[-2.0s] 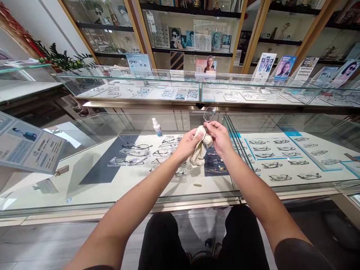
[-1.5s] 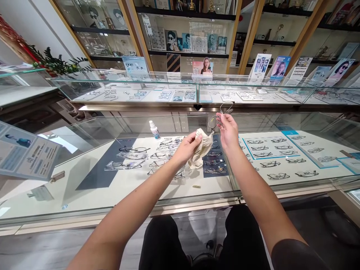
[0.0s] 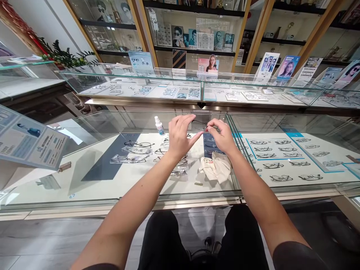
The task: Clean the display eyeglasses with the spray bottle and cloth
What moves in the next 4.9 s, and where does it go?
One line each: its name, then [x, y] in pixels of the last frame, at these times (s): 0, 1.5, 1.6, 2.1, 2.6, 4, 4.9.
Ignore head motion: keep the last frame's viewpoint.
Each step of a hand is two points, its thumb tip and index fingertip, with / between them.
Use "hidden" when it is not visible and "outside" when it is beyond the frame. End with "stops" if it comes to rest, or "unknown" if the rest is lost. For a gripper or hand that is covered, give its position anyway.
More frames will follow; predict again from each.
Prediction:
thin dark-rimmed eyeglasses: [201, 124] [198, 116] [199, 116] [198, 117] [201, 115] [200, 116] [198, 117]
left hand: [204, 132]/[195, 117] [192, 121]/[178, 110] [191, 122]/[176, 110] [191, 124]/[176, 109] [191, 123]/[180, 109] [194, 123]/[181, 109] [194, 123]/[177, 112]
right hand: [208, 127]/[208, 132] [212, 122]/[216, 112] [212, 122]/[217, 112] [212, 123]/[217, 112] [214, 122]/[221, 111] [212, 124]/[219, 111] [210, 123]/[215, 112]

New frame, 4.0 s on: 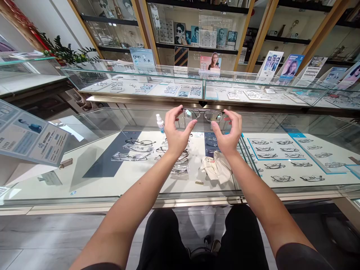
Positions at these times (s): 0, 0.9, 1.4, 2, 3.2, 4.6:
thin dark-rimmed eyeglasses: [203, 115] [201, 115] [203, 115] [201, 115] [201, 117] [200, 126]
left hand: [197, 121]/[183, 106] [197, 122]/[180, 109] [197, 121]/[184, 111] [196, 121]/[181, 110] [198, 122]/[186, 109] [193, 129]/[193, 131]
right hand: [214, 123]/[223, 110] [213, 122]/[218, 111] [214, 121]/[221, 111] [218, 120]/[220, 108] [225, 113]/[215, 114] [199, 133]/[210, 142]

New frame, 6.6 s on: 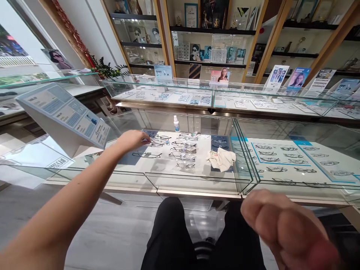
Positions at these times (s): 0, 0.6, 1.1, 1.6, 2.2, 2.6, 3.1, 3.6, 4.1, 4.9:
eyeglasses with plastic-sleeved temples: [151, 143] [202, 116] [206, 122] [205, 122] [203, 121] [204, 121] [208, 125] [209, 125] [199, 126] [207, 126]
left hand: [151, 144]/[149, 143] [204, 116]/[199, 120] [207, 123]/[204, 127] [205, 123]/[203, 125] [203, 122]/[201, 125] [206, 123]/[203, 125] [209, 127]/[206, 130] [206, 124]/[203, 127] [197, 118]/[194, 121] [205, 123]/[202, 125]

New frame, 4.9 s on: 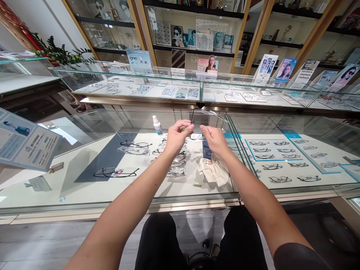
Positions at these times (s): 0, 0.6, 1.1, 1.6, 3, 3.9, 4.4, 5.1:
eyeglasses with plastic-sleeved temples: [198, 130] [201, 131] [206, 122] [207, 124] [199, 128] [204, 124] [209, 120] [214, 118]
small white spray bottle: [157, 126] [157, 126] [157, 126] [157, 126] [182, 128] [182, 128] [176, 121] [151, 123]
left hand: [195, 126]/[192, 128] [196, 125]/[196, 128] [159, 118]/[146, 110] [166, 127]/[157, 120] [186, 117]/[187, 130] [185, 119]/[187, 131] [180, 113]/[181, 124] [156, 126]/[154, 124]
right hand: [200, 125]/[209, 138] [195, 133]/[193, 131] [205, 122]/[199, 127] [207, 124]/[204, 130] [198, 129]/[197, 136] [202, 124]/[200, 131] [208, 120]/[204, 125] [214, 116]/[210, 121]

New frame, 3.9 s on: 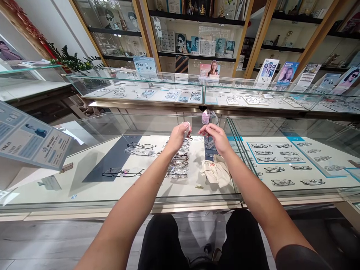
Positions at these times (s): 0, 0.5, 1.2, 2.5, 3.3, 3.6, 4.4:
eyeglasses with plastic-sleeved temples: [206, 127] [211, 123] [216, 121] stops
small white spray bottle: [186, 130] [180, 123] [157, 126] [186, 121] [191, 125] stops
left hand: [188, 122]/[190, 133] [183, 117]/[184, 127] [161, 129]/[158, 126] [183, 123]/[189, 114] [191, 128]/[195, 118] stops
right hand: [204, 126]/[202, 133] [210, 123]/[207, 128] [216, 119]/[212, 124] stops

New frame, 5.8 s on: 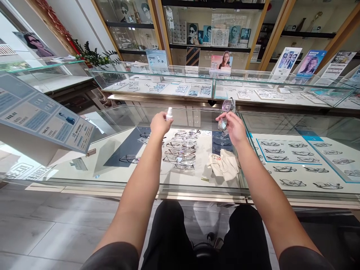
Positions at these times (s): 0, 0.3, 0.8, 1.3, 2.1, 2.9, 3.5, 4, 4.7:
eyeglasses with plastic-sleeved temples: [225, 115] [224, 114] [229, 113] [232, 112] [218, 116] [212, 118] [210, 119] [211, 117] [212, 121]
cream cleaning cloth: [224, 164] [224, 164] [231, 164] [219, 148] [213, 133] [209, 137] [205, 134] stops
left hand: [172, 121]/[170, 118] [172, 126]/[167, 122] [235, 176]/[227, 167] [217, 132]/[211, 139] [210, 120]/[209, 127] [214, 126]/[214, 121] [208, 118]/[206, 127] [209, 120]/[209, 124] [209, 120]/[211, 128]
right hand: [224, 113]/[222, 119] [225, 112]/[221, 118] [229, 110]/[224, 115] [233, 108]/[229, 114] [218, 116]/[215, 121] [211, 121]/[208, 125] [208, 124]/[216, 136] [218, 117]/[215, 118] [209, 122]/[208, 127]

